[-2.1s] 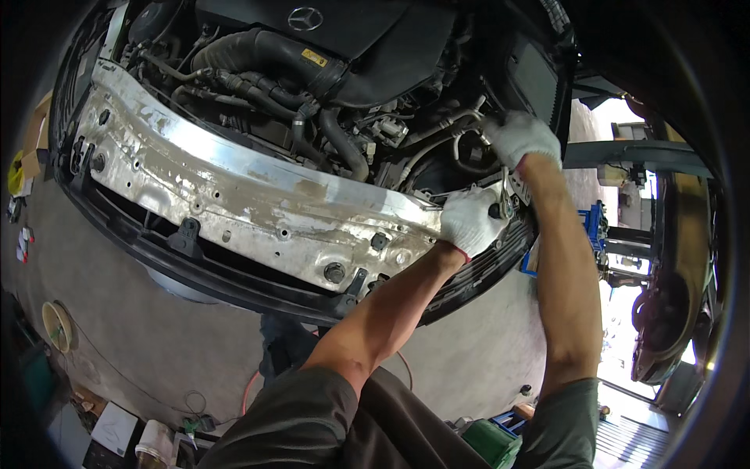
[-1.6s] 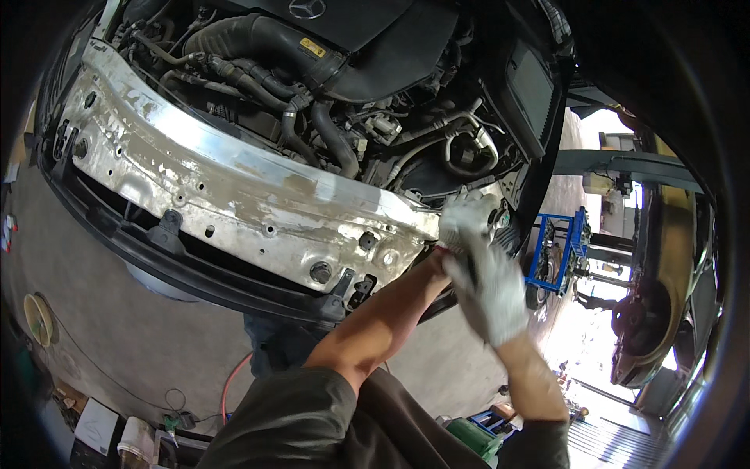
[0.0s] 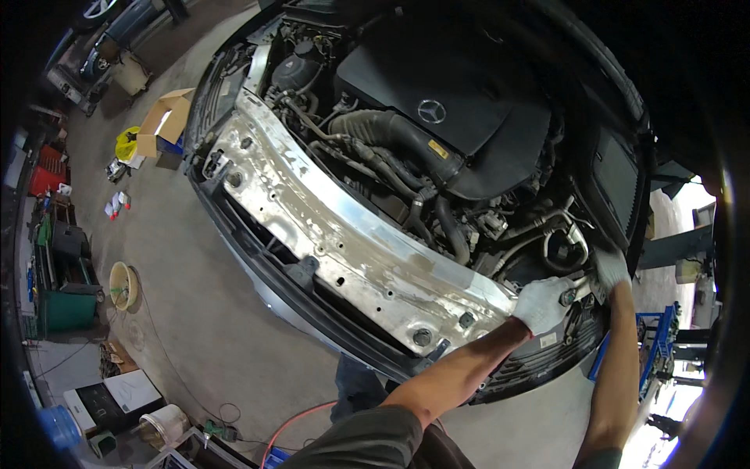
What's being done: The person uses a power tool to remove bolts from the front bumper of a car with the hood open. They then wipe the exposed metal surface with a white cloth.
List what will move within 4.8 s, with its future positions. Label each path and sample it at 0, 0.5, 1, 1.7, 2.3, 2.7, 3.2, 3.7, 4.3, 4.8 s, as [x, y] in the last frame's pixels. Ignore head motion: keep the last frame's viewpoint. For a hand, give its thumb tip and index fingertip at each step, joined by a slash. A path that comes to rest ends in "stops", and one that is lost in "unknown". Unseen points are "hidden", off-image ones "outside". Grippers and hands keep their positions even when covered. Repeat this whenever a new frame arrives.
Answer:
chrome ratchet wrench with dark handle: [585, 285] [551, 298] [564, 289] [543, 295] [534, 305] [529, 300] [533, 294] [548, 291] [570, 302] [557, 315]
left hand: [568, 294]/[569, 288] [560, 291]/[557, 280] [539, 299]/[542, 282] [540, 285]/[546, 270] [542, 289]/[544, 282] [539, 289]/[544, 283] [539, 285]/[544, 280] [537, 296]/[538, 289] [566, 301]/[566, 285] [559, 302]/[564, 292]
right hand: [592, 256]/[594, 249] [513, 323]/[526, 309] [589, 270]/[588, 267] [549, 329]/[551, 317] [530, 351]/[556, 316] [518, 343]/[544, 316] [524, 336]/[549, 309] [555, 309]/[561, 304] [572, 309]/[573, 302] [558, 315]/[550, 330]

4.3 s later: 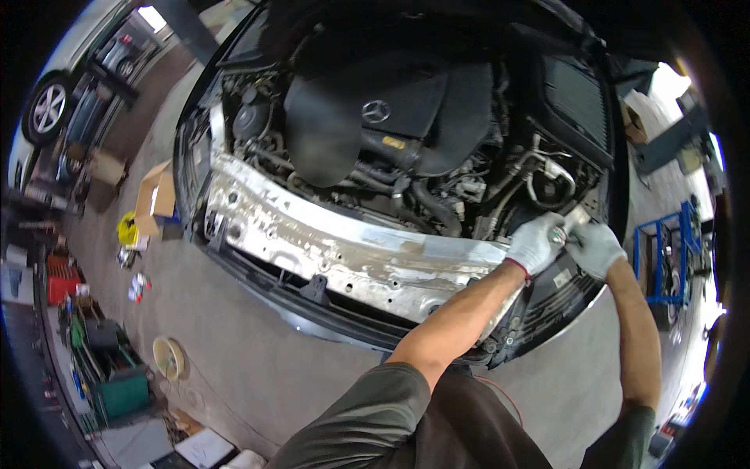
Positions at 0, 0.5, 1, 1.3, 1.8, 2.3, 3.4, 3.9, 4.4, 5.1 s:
chrome ratchet wrench with dark handle: [570, 239] [559, 256] [573, 243] [568, 253] [553, 228] [560, 200] [220, 204] [219, 154] [204, 164] [216, 166]
left hand: [565, 240]/[560, 224] [560, 243]/[563, 232] [562, 239]/[563, 236] [566, 247]/[567, 240] [524, 245]/[518, 224] [500, 231]/[495, 221] [105, 385]/[104, 378] [79, 279]/[79, 270] [190, 180]/[204, 159] [217, 187]/[222, 174]
right hand: [574, 246]/[574, 239] [557, 256]/[553, 271] [573, 239]/[577, 260] [569, 250]/[570, 277] [546, 238]/[556, 232] [545, 212]/[555, 182] [210, 220]/[225, 196] [210, 168]/[223, 152] [202, 169]/[220, 163] [216, 136]/[232, 135]

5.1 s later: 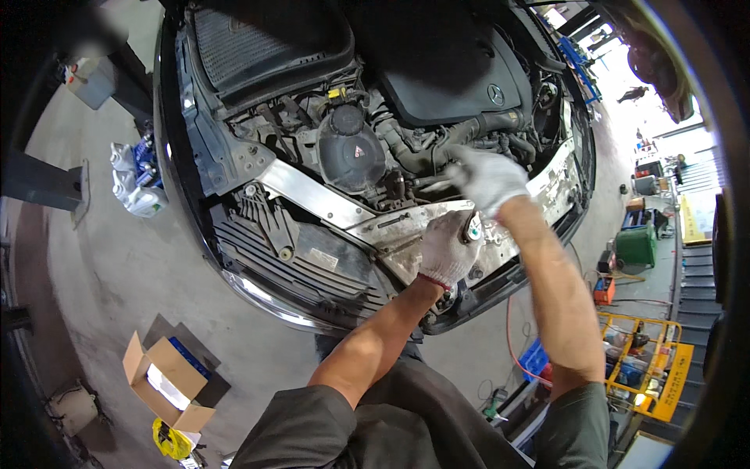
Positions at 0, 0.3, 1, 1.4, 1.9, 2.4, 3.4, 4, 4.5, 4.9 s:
chrome ratchet wrench with dark handle: [473, 211] [486, 264] [488, 207] [474, 222] [492, 204] [455, 210] [479, 198] [484, 260] [492, 229] [503, 230]
left hand: [479, 232]/[473, 215] [491, 239]/[486, 212] [484, 233]/[478, 223] [486, 230]/[480, 220] [485, 226]/[482, 212] [493, 237]/[485, 223] [482, 229]/[470, 205] [479, 229]/[470, 201] [483, 237]/[476, 211] [490, 240]/[484, 218]
right hand: [451, 176]/[455, 165] [473, 285]/[480, 293] [469, 182]/[491, 197] [445, 187]/[454, 191] [482, 181]/[492, 193] [505, 191]/[516, 188] [484, 197]/[481, 168] [455, 252]/[470, 260] [480, 243]/[485, 238] [496, 245]/[505, 239]

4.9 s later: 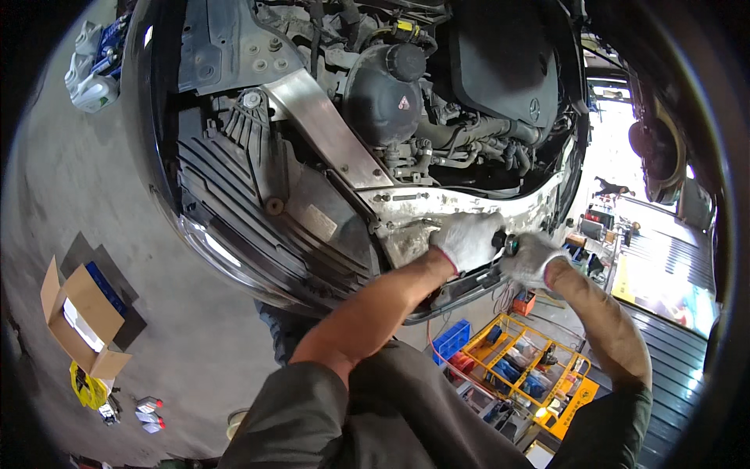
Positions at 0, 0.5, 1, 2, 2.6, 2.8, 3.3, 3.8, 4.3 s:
chrome ratchet wrench with dark handle: [512, 247] [513, 243] [509, 253] [488, 234] [468, 239] [475, 236] [455, 237] [467, 220] [462, 233]
left hand: [494, 250]/[495, 226] [497, 248]/[495, 233] [504, 255]/[508, 236] [479, 231]/[487, 220] [470, 238]/[477, 233] [466, 239]/[470, 231] [465, 236]/[473, 229] [467, 233]/[470, 211] [474, 235]/[479, 228]
right hand: [505, 262]/[510, 256] [512, 259]/[515, 255] [500, 268]/[503, 267] [472, 269]/[479, 251] [456, 287]/[459, 272] [463, 292]/[471, 267] [448, 293]/[456, 269] [470, 258]/[471, 242] [443, 293]/[446, 262]

